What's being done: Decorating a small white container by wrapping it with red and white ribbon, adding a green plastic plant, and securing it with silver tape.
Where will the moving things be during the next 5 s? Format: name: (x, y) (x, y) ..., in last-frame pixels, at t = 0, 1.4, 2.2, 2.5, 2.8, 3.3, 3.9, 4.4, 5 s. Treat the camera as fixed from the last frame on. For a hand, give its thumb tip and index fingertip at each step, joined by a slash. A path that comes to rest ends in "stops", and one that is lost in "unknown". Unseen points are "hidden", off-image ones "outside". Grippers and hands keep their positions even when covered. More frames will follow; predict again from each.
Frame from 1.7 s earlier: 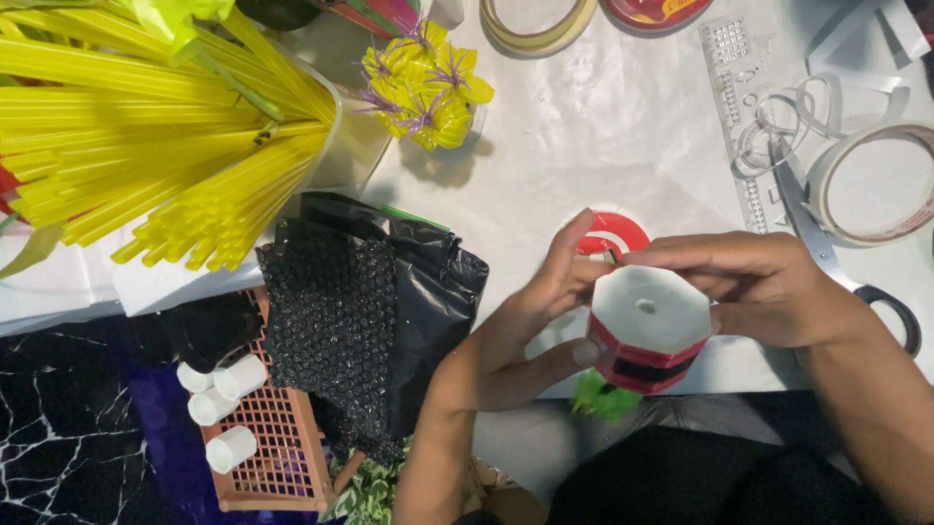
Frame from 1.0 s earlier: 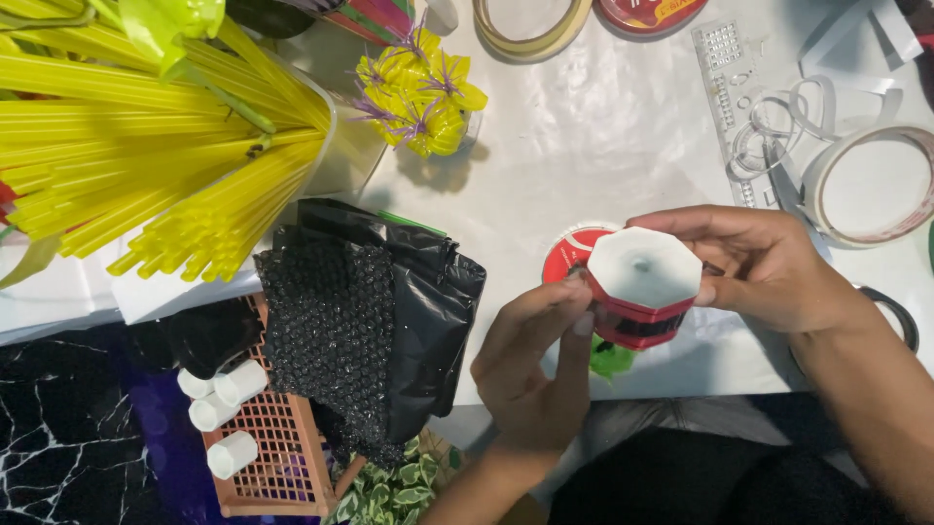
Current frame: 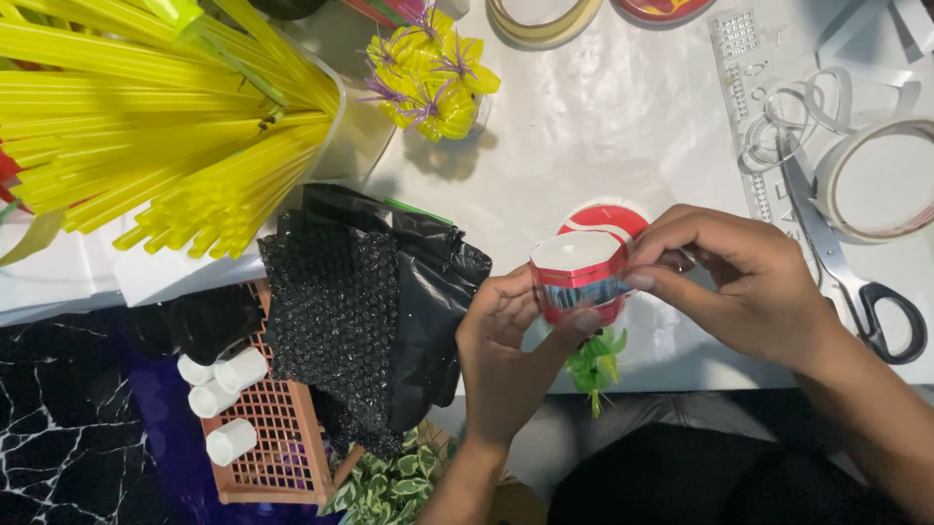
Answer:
red and white octagonal pot: (579, 277) (594, 297) (596, 295) (618, 304) (626, 295) (648, 307) (665, 343) (645, 301) (605, 284)
green plastic plant: (594, 365) (590, 392) (582, 384) (578, 392) (586, 386) (605, 396) (618, 439) (603, 389) (627, 356)
silver ribbon strip: (587, 293) (592, 317) (601, 324) (616, 340) (624, 329) (645, 351) (655, 378) (640, 336) (674, 280)
left hand: (595, 321)/(550, 280) (547, 311)/(580, 269) (573, 315)/(568, 323) (581, 312)/(622, 257) (590, 299)/(637, 239) (607, 325)/(644, 265) (609, 338)/(662, 277) (603, 318)/(579, 248) (640, 344)/(590, 233)
right hand: (631, 278)/(630, 265) (641, 311)/(646, 253) (641, 307)/(625, 242) (654, 333)/(618, 255) (665, 324)/(623, 245) (699, 345)/(644, 238) (724, 377)/(631, 268) (680, 347)/(635, 240) (645, 339)/(649, 226)

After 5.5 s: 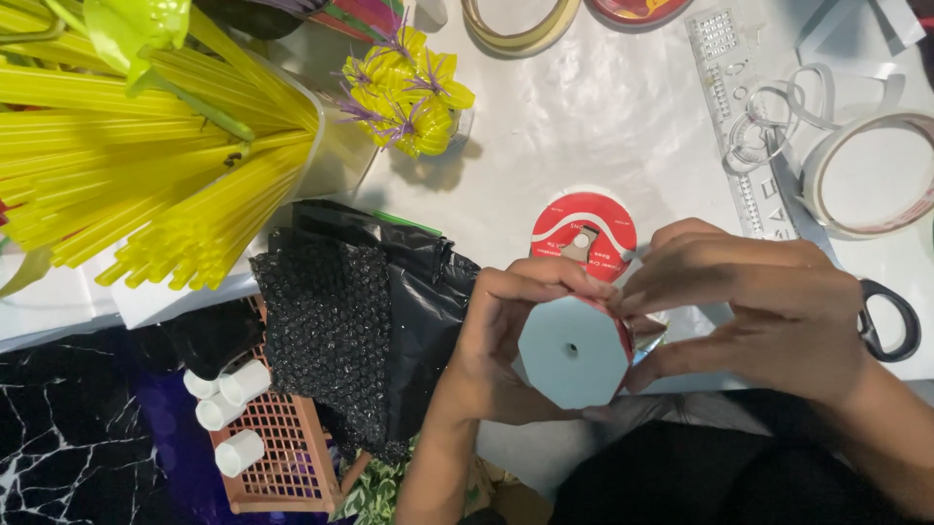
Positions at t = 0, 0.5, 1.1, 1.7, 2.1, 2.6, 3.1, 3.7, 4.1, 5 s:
red and white octagonal pot: (575, 351) (573, 369) (596, 246) (595, 222) (538, 313) (541, 328) (548, 328) (549, 321) stops
green plastic plant: (638, 345) (668, 316) (665, 310) (678, 243) (600, 375) (607, 373) (615, 403) (617, 382) (616, 373) (621, 367)
silver ribbon strip: (645, 338) (646, 370) (665, 275) (651, 267) (616, 342) (589, 360) (581, 342) (591, 344) (595, 349) (599, 347)
left hand: (604, 417)/(549, 300) (604, 408)/(600, 329) (626, 317)/(634, 202) (630, 289)/(628, 188) (562, 364)/(570, 286) (555, 374)/(578, 314) (540, 369)/(580, 292) (558, 370)/(581, 284) (571, 367)/(581, 285) (580, 371)/(585, 287)
right hand: (626, 380)/(635, 305) (652, 380)/(633, 363) (650, 301)/(673, 278) (651, 278)/(663, 234) (645, 364)/(636, 326) (607, 347)/(608, 333) (606, 330)/(588, 304) (609, 333)/(606, 321) (607, 327)/(614, 317) (611, 336)/(618, 321)

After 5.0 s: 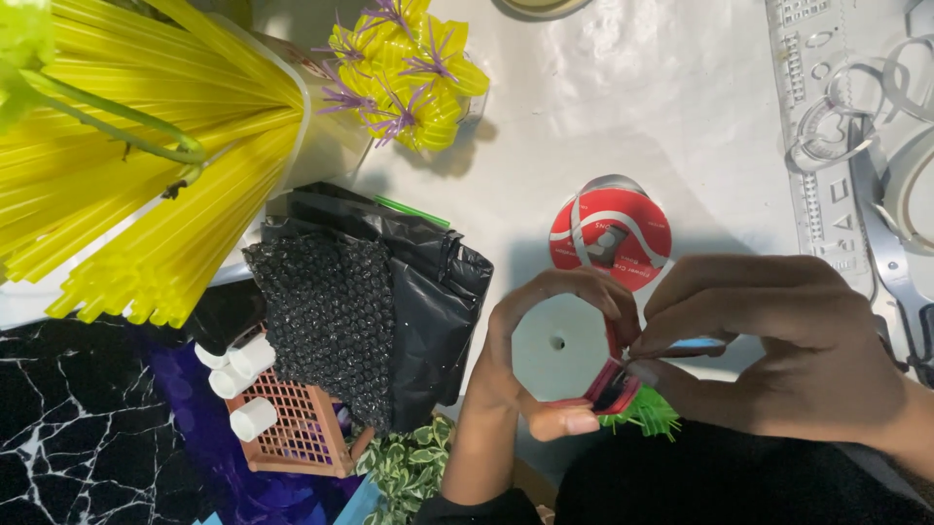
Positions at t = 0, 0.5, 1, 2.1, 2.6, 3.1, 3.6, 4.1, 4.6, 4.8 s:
red and white octagonal pot: (571, 351) (569, 375) (561, 371) (563, 341) (552, 337) (557, 333) (562, 333) (561, 334) (560, 332) (563, 327)
green plastic plant: (647, 413) (656, 349) (654, 351) hidden hidden hidden (638, 308) (639, 309) (637, 307) (633, 351)
silver ribbon strip: (620, 376) (630, 378) (623, 370) (617, 356) (608, 349) (616, 337) stops
left hand: (598, 414)/(609, 311) (608, 428)/(604, 335) (603, 425)/(593, 325) (614, 406)/(579, 290) (611, 378)/(567, 297) (617, 368)/(575, 289) (622, 364)/(581, 288) (623, 365)/(579, 291) (623, 364)/(580, 285) (625, 353)/(584, 280)
right hand: (635, 363)/(646, 350) (683, 431)/(666, 393) (645, 400)/(645, 361) (648, 375)/(634, 349) (640, 369)/(629, 348) (624, 351)/(641, 333) (618, 347)/(652, 333) (641, 365)/(656, 342) (638, 361)/(660, 337) (631, 350)/(655, 325)

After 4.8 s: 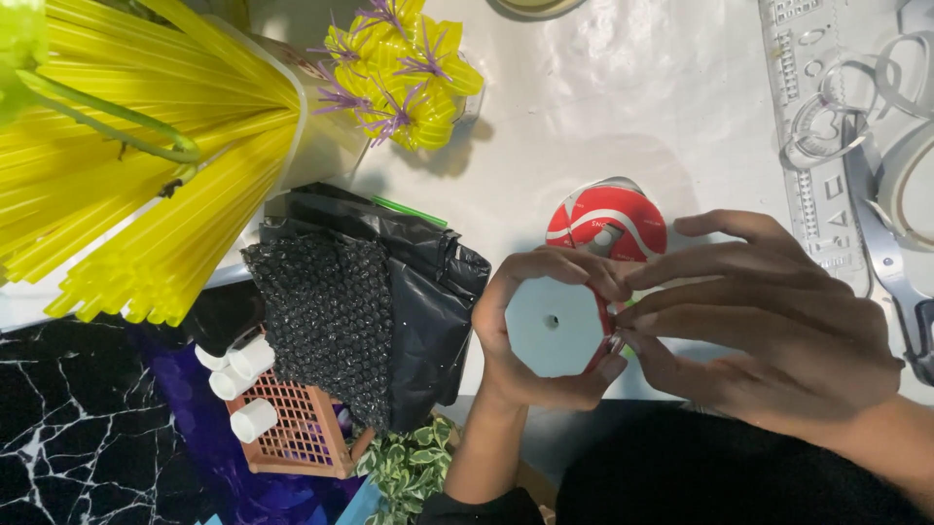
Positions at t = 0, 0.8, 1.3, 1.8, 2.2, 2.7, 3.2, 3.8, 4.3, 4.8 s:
red and white octagonal pot: (559, 327) (564, 322) (564, 322) (564, 322) (567, 310) (580, 243) (599, 226) (619, 51) hidden hidden
green plastic plant: (628, 350) (633, 354) (632, 355) (635, 355) (639, 361) (615, 359) (616, 379) (479, 234) (574, 38) (616, 52)
silver ribbon strip: (614, 338) (620, 337) (620, 337) (622, 338) (627, 328) (665, 262) (654, 238) (742, 177) (752, 246) (719, 264)
left hand: (620, 352)/(579, 279) (627, 351)/(589, 277) (626, 350)/(588, 277) (625, 352)/(588, 278) (626, 331)/(591, 263) (665, 302)/(607, 193) (659, 287)/(613, 141) (610, 75)/outside (640, 56)/(689, 14) (591, 102)/(721, 25)
right hand: (626, 349)/(649, 323) (629, 341)/(661, 322) (623, 341)/(660, 323) (627, 336)/(661, 321) (622, 332)/(662, 312) (663, 261)/(703, 240) (714, 226)/(758, 212) (845, 211)/(900, 221) (804, 269)/(863, 260) (757, 282)/(810, 254)

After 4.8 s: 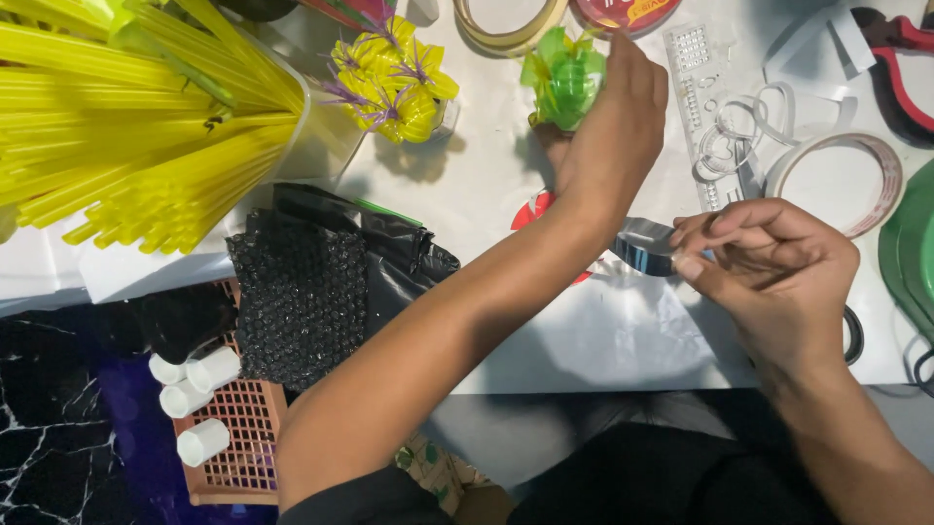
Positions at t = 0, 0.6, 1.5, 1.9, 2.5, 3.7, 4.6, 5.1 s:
silver ribbon strip: (647, 248) (635, 267) (585, 286) (583, 284) (596, 295) (617, 304) (616, 341) (613, 343)
black-handled scissors: (851, 332) (851, 332) (851, 332) (851, 332) (851, 332) (820, 364) (688, 373) (683, 368)
left hand: (546, 125)/(645, 70) (651, 269)/(642, 265) (612, 279)/(614, 284) (604, 278)/(599, 288) (591, 294)/(590, 313) (608, 315)/(609, 334) (647, 330)/(630, 350) (646, 332)/(628, 353)
right hand: (676, 261)/(713, 236) (660, 265)/(704, 238) (633, 272)/(662, 247) (631, 275)/(649, 248) (633, 287)/(644, 242) (787, 463)/(787, 431) (716, 459)/(699, 457) (711, 459)/(699, 449)

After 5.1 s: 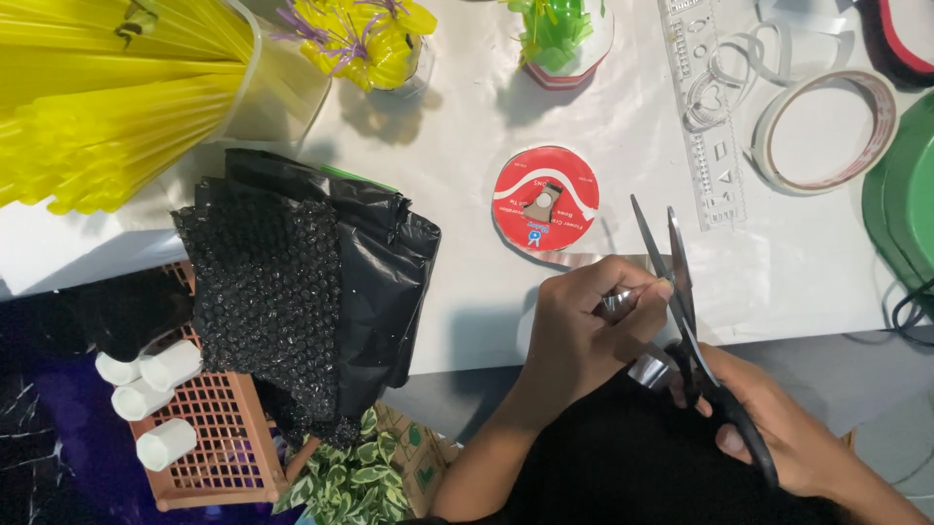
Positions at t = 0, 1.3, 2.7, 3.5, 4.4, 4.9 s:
green plastic plant: (555, 29) (555, 29) (555, 29) (555, 29) outside hidden
silver ribbon strip: (625, 306) (620, 289) (527, 309) (522, 279) stops
black-handled scissors: (687, 330) (681, 306) (727, 251) (709, 210) stops
left hand: (661, 291)/(643, 315) (660, 271)/(642, 297) (544, 296)/(537, 308) (571, 120)/(497, 20) (594, 86)/outside (587, 99)/(516, 4)
right hand: (726, 418)/(705, 410) (701, 381)/(692, 396) (744, 317)/(768, 301) (654, 77)/(652, 61) outside unknown

